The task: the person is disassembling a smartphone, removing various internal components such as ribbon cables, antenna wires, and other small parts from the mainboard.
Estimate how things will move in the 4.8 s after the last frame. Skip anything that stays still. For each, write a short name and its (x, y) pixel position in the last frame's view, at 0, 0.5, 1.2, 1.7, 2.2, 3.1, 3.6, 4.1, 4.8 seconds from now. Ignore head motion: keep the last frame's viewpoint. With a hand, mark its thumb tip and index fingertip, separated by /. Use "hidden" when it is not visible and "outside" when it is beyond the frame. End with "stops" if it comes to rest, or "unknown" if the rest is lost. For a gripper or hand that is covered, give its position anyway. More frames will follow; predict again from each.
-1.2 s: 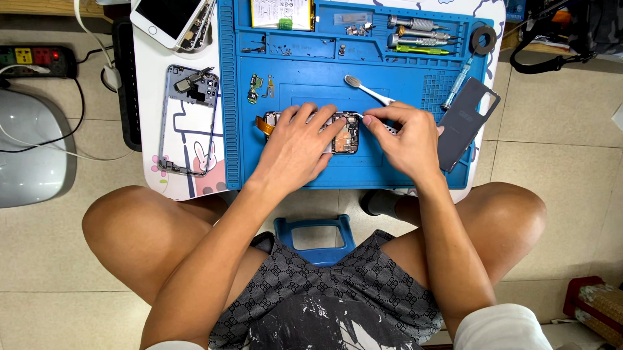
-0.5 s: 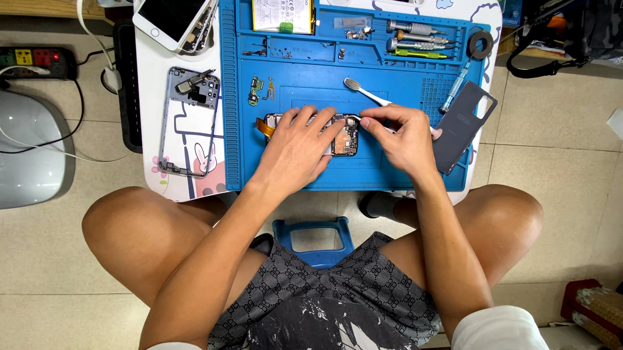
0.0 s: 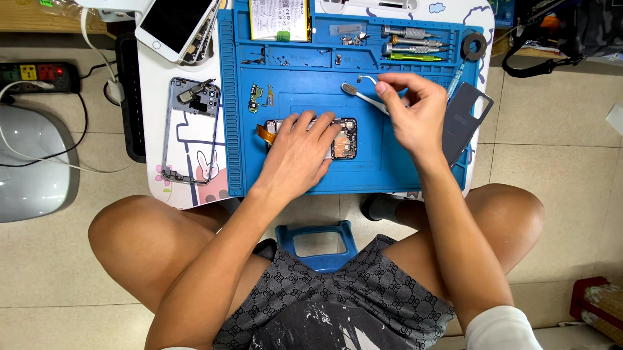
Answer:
curved metal tweezers: (387, 89) (370, 71) (381, 69) (392, 130) (376, 138) (372, 129) stops
tiny metallic phone component: (359, 79) (339, 62) stops
left hand: (326, 162)/(336, 131) (329, 161)/(338, 126) (329, 161)/(337, 126) (326, 161)/(337, 130) (327, 158)/(342, 132) (319, 162)/(336, 142) (321, 162)/(340, 143) stops
right hand: (379, 86)/(378, 79) (362, 62)/(361, 59) (372, 58)/(372, 55) (383, 120)/(372, 117) (367, 133)/(368, 129) (365, 128)/(364, 124) (361, 126)/(360, 125) stops

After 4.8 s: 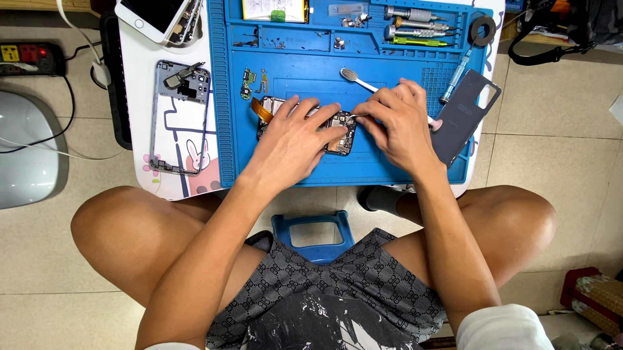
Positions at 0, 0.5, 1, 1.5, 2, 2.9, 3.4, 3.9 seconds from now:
curved metal tweezers: (370, 118) (371, 120) (372, 117) (372, 116) (389, 99) (375, 52) (377, 50) (407, 98)
tiny dark phone component: hidden hidden (352, 120) (351, 121) (358, 101) (345, 46) stops
left hand: (318, 153)/(340, 134) (318, 153)/(340, 134) (319, 153)/(340, 134) (319, 152)/(338, 132) (320, 154)/(337, 126) (328, 149)/(343, 114) (329, 150)/(344, 113) (326, 152)/(339, 117)
right hand: (356, 115)/(355, 113) (356, 118)/(356, 115) (361, 117)/(359, 114) (361, 120)/(359, 117) (373, 98)/(371, 92) (365, 39)/(364, 35) (369, 40)/(364, 38) (395, 92)/(396, 76)

